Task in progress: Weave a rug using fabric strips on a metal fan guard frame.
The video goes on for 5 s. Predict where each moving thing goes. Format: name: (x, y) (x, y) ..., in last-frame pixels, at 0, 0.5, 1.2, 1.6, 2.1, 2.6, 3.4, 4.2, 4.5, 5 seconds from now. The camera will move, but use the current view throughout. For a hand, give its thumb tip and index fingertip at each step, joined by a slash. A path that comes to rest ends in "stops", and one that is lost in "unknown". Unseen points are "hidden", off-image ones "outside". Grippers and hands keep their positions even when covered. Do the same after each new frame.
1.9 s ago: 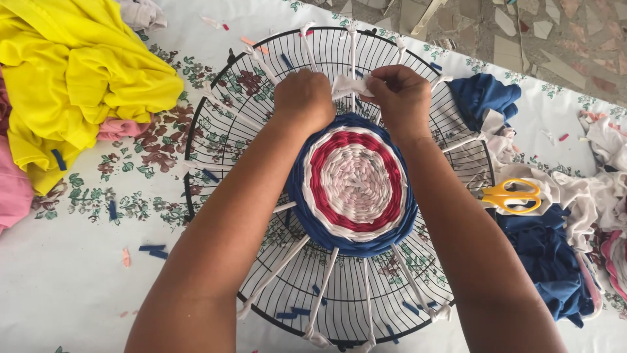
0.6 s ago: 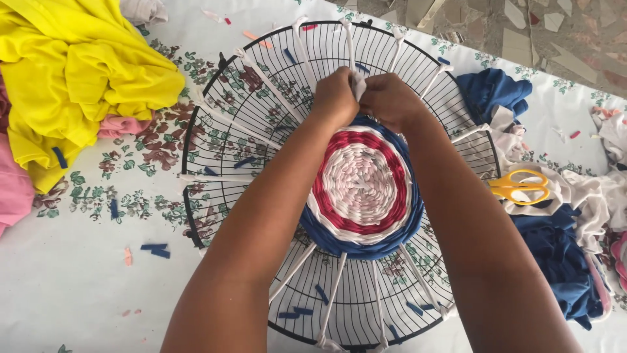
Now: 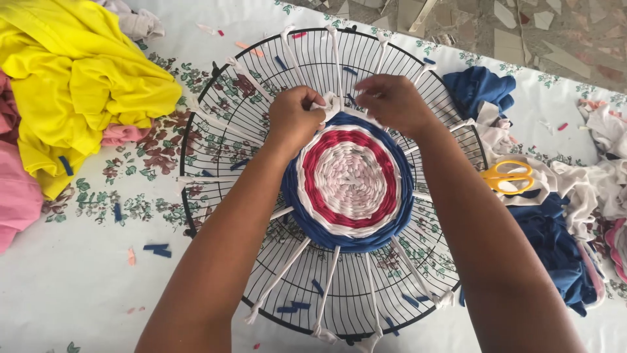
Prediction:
white fabric strip: (330, 104) (321, 118) (310, 118) (304, 115) (290, 80) (288, 86) (304, 143) (292, 172) (298, 171) (298, 177)
left hand: (317, 116)/(324, 107) (307, 122)/(306, 100) (294, 112)/(297, 112) (285, 116)/(287, 119) (288, 85)/(291, 103) (282, 90)/(284, 113) (291, 107)/(295, 96) (282, 118)/(289, 121) (300, 129)/(300, 120) (289, 122)/(290, 132)
right hand: (360, 102)/(358, 88) (340, 108)/(332, 104) (336, 135)/(334, 111) (353, 135)/(343, 108) (314, 115)/(303, 110) (292, 124)/(307, 122) (336, 181)/(325, 196) (323, 192)/(325, 210) (340, 164)/(334, 165) (357, 110)/(357, 108)

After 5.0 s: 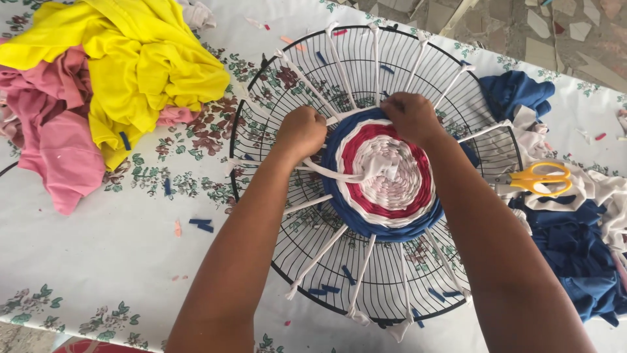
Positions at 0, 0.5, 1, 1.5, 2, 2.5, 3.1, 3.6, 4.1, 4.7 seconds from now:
white fabric strip: (323, 172) (319, 177) (325, 181) (323, 180) (325, 171) (323, 147) (325, 144) (342, 183) (323, 189) (326, 188)
left hand: (320, 117)/(319, 127) (324, 128)/(323, 147) (325, 127)/(327, 130) (326, 129)/(325, 134) (318, 133)/(322, 147) (317, 136)/(325, 142) (324, 141)/(324, 138) (319, 147)/(321, 142) (315, 151)/(327, 135) (314, 158)/(333, 130)
right hand: (386, 108)/(385, 107) (395, 105)/(391, 101) (383, 104)/(381, 103) (376, 109)/(374, 100) (383, 187)/(375, 182) (315, 175)/(311, 167) (328, 181)/(317, 175) (396, 194)/(390, 179) (315, 225)/(314, 222) (327, 199)/(336, 196)

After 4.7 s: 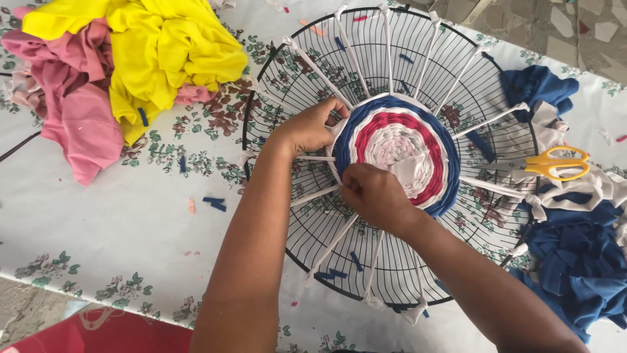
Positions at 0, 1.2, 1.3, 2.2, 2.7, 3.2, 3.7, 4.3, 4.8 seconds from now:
white fabric strip: (336, 176) (339, 164) (334, 163) (337, 172) (341, 172) (348, 180) (346, 178) (359, 182) (361, 189)
left hand: (326, 145)/(346, 118) (348, 173)/(332, 179) (339, 170)/(327, 178) (319, 172)/(323, 174) (331, 169)/(317, 176) (330, 178)/(315, 181) (332, 176)/(328, 187) (332, 173)/(333, 181) (329, 145)/(322, 143)
right hand: (336, 187)/(346, 185) (339, 196)/(339, 193) (333, 200)/(331, 198) (333, 144)/(328, 143) (330, 148)/(333, 144) (326, 145)/(330, 146) (321, 142)/(325, 142) (390, 193)/(388, 186) (389, 204)/(385, 199)

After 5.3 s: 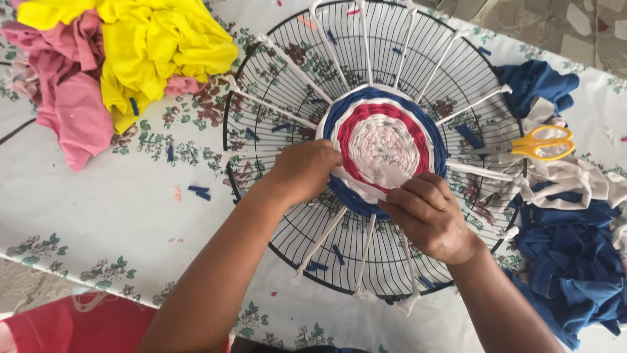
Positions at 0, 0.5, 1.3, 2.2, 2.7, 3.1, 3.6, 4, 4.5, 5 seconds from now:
white fabric strip: (358, 187) (369, 194) (366, 193) (424, 173) (425, 182) (396, 198) (382, 185) (374, 208) (344, 200) (350, 196)
left hand: (323, 173)/(334, 168) (336, 186)/(356, 181) (343, 183)/(353, 174) (348, 185)/(351, 184) (332, 178)/(337, 173) (333, 187)/(341, 181) (334, 192)/(338, 189) (333, 186)/(341, 184) (330, 192)/(336, 190) (329, 193)/(337, 190)
right hand: (380, 205)/(382, 207) (379, 181)/(391, 157) (363, 211)/(363, 183) (365, 202)/(364, 188) (385, 203)/(374, 193) (438, 212)/(422, 192) (420, 169)/(433, 165) (385, 181)/(384, 181) (345, 220)/(340, 220) (349, 220)/(343, 213)

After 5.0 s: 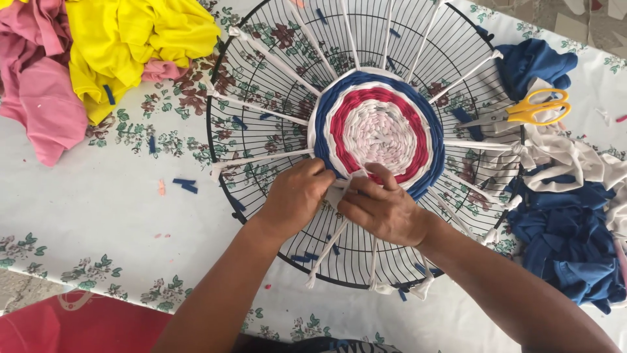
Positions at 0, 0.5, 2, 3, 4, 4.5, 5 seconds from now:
white fabric strip: (345, 186) (351, 184) (361, 204) (360, 213) (356, 221) (363, 210) (409, 214)
black wire fan guard with woven rug: (375, 136) (375, 136) (375, 136) (368, 144) (352, 155) (342, 158) (352, 150)
left hand: (323, 184)/(331, 181) (323, 179)/(332, 178) (343, 190)/(344, 194) (307, 176)/(318, 173) (296, 185)/(298, 175) (277, 193)/(278, 167) (406, 212)/(406, 170)
right hand: (345, 211)/(338, 204) (359, 205)/(339, 199) (377, 208)/(386, 206) (386, 228)/(379, 222) (392, 238)/(381, 221) (430, 219)/(418, 206) (430, 217)/(416, 188)

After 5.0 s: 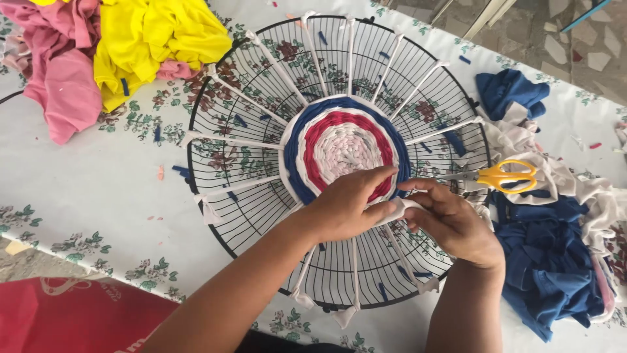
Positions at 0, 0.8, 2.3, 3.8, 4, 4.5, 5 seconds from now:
white fabric strip: (394, 211) (393, 199) (417, 200) (450, 176) (452, 175) (449, 176) (454, 173)
left hand: (391, 206)/(393, 170) (394, 191)/(390, 193) (408, 212)/(401, 214) (461, 184)/(453, 174) (453, 182)/(452, 173) (449, 180)/(449, 178) (447, 176)/(449, 161)
right hand: (414, 217)/(402, 189) (408, 206)/(407, 192) (435, 204)/(427, 192) (455, 181)/(481, 142) (456, 178)/(477, 148) (456, 174)/(469, 160) (454, 179)/(467, 162)

